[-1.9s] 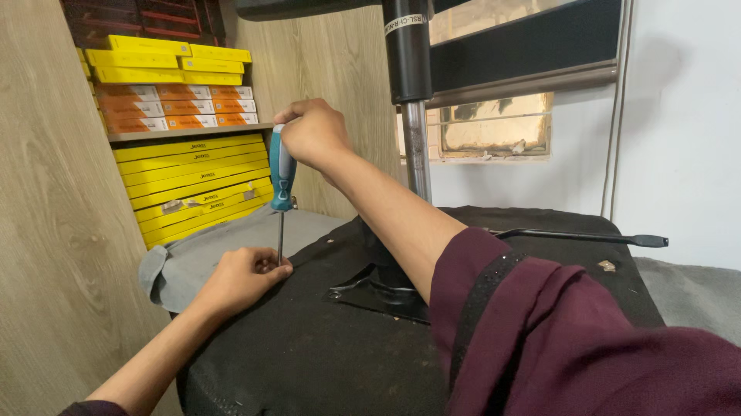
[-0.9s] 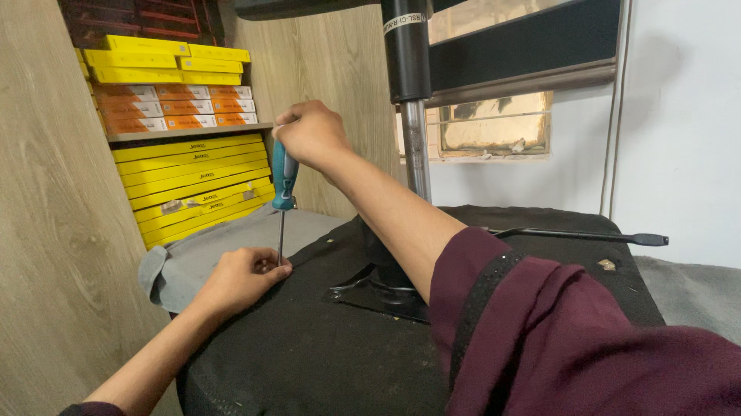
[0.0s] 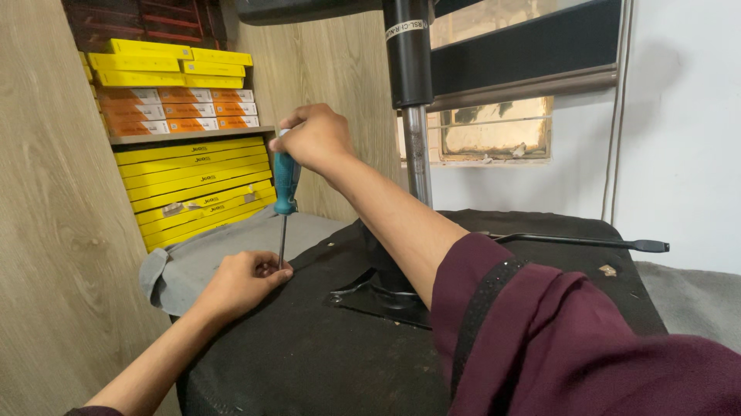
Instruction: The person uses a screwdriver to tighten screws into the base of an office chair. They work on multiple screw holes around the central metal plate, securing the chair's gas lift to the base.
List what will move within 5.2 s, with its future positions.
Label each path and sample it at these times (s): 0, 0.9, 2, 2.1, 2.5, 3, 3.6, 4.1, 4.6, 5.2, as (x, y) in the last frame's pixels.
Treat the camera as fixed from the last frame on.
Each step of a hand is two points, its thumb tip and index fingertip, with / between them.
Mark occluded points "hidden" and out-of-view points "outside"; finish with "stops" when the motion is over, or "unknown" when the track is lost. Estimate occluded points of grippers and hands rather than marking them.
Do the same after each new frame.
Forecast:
right hand: (275, 147)/(283, 130) (272, 146)/(287, 131) (281, 143)/(278, 124) (275, 138)/(269, 124) (277, 144)/(279, 125) (272, 143)/(281, 130) (275, 146)/(281, 131) (276, 149)/(282, 134) (271, 145)/(278, 134) (283, 135)/(275, 128)

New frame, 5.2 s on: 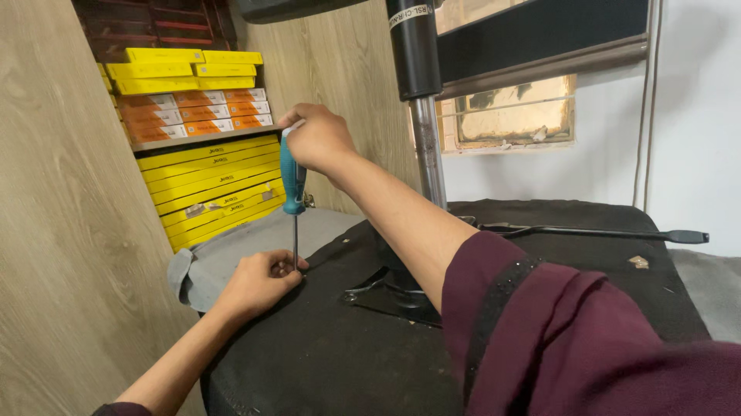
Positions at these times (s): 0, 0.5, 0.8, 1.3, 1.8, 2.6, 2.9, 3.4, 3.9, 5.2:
right hand: (289, 132)/(281, 125) (289, 137)/(282, 127) (283, 149)/(281, 127) (286, 140)/(285, 124) (285, 132)/(284, 125) (276, 145)/(283, 128) (277, 144)/(283, 132) (268, 138)/(280, 129) (273, 139)/(281, 130) (278, 146)/(282, 131)

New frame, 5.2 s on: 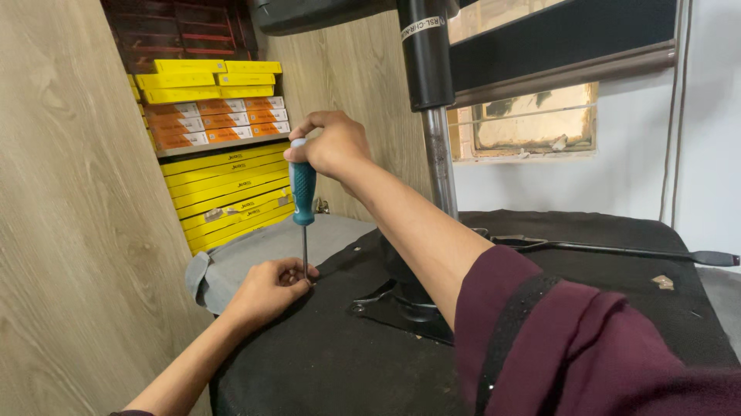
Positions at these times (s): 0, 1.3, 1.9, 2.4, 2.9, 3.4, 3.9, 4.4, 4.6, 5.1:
left hand: (306, 284)/(309, 276) (309, 285)/(312, 278) (310, 283)/(313, 277) (311, 279)/(311, 275) (309, 270)/(308, 273) (309, 270)/(307, 272) (309, 281)/(312, 268) (309, 264)/(307, 275) (307, 261)/(306, 272) (310, 271)/(314, 267)

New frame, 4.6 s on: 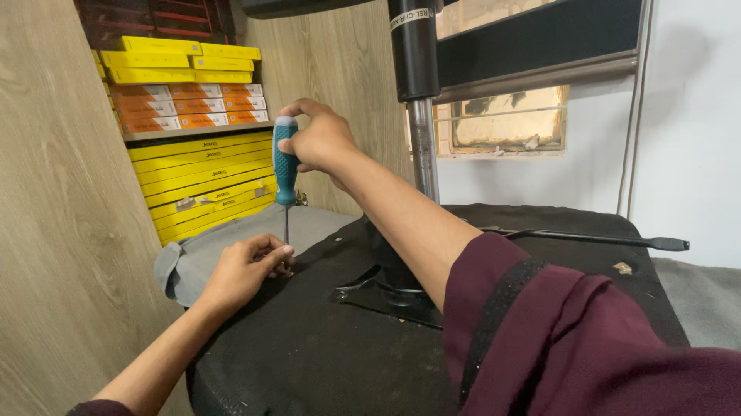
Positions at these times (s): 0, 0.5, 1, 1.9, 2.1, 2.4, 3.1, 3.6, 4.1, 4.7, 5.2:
left hand: (289, 249)/(287, 260) (292, 258)/(296, 254) (289, 253)/(293, 253) (290, 261)/(287, 258) (288, 260)/(289, 257) (290, 259)/(286, 257) (283, 249)/(288, 250) (288, 251)/(289, 257) (289, 258)/(289, 247) (296, 268)/(295, 255) (295, 268)/(296, 257)
right hand: (286, 147)/(284, 117) (273, 148)/(284, 132) (276, 140)/(280, 125) (274, 138)/(277, 125) (281, 129)/(274, 121) (271, 140)/(272, 123) (271, 141)/(265, 117) (275, 138)/(278, 120) (284, 144)/(282, 123) (282, 142)/(281, 125) (280, 136)/(281, 121)

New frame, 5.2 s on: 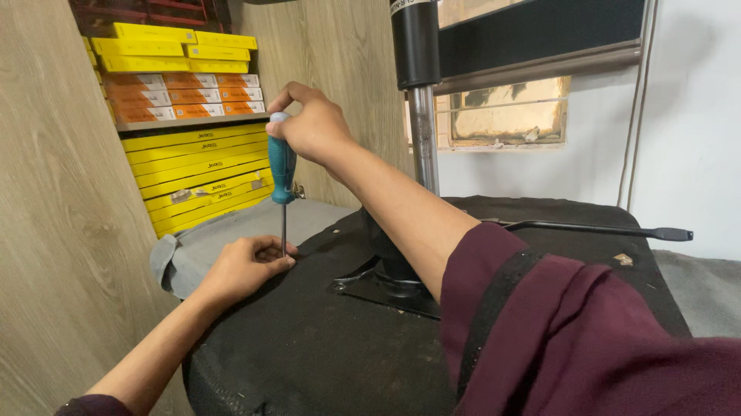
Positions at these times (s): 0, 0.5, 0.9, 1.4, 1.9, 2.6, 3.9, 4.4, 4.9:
teal and grey screwdriver: (282, 186) (277, 186) (280, 185) (282, 184) (281, 185) (277, 186) (280, 183) (283, 180) (295, 136)
left hand: (290, 262)/(291, 252) (289, 262)/(291, 253) (290, 261)/(291, 252) (290, 262)/(291, 253) (287, 261)/(290, 254) (287, 264)/(289, 253) (290, 258)/(289, 255) (289, 260)/(285, 249) (276, 248)/(284, 243)
right hand: (274, 127)/(275, 111) (275, 128)/(265, 107) (270, 127)/(269, 101) (276, 111)/(266, 95) (271, 114)/(262, 103) (263, 131)/(263, 111) (272, 149)/(268, 115) (272, 141)/(271, 104) (301, 91)/(310, 56)

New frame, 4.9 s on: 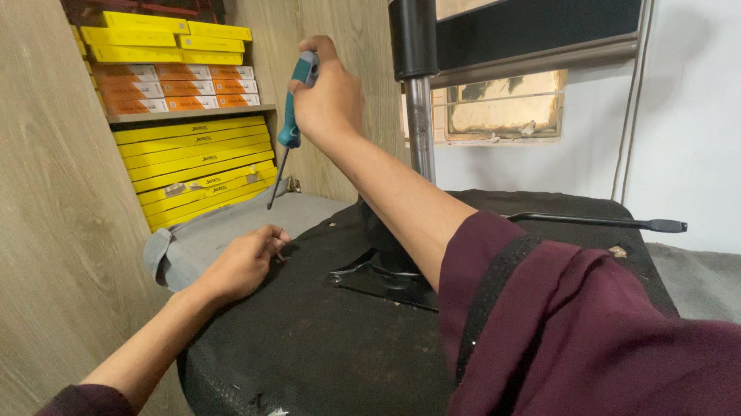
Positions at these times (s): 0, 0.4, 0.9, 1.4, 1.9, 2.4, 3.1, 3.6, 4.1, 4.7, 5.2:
teal and grey screwdriver: (291, 131) (293, 134) (411, 104) outside outside outside outside outside (705, 131) (699, 141) (692, 144)
metal screw: (279, 253) (277, 240) (346, 192) (593, 267) (686, 313) (707, 358) outside outside hidden hidden hidden
left hand: (271, 244)/(280, 239) (270, 229)/(276, 220) (328, 193)/(334, 157) (578, 249)/(606, 218) (669, 303)/(690, 258) (696, 338)/(697, 296) (629, 266)/(635, 251) (607, 253)/(620, 224) (596, 253)/(629, 220) (598, 259)/(628, 220) (601, 259)/(631, 220)
right hand: (296, 85)/(305, 49) (291, 76)/(308, 38) (391, 5)/(384, 46) (622, 174)/(631, 161) (719, 308)/(717, 290) (730, 353)/(723, 320) outside outside (696, 69)/outside (688, 79)/outside (680, 85)/(735, 39)

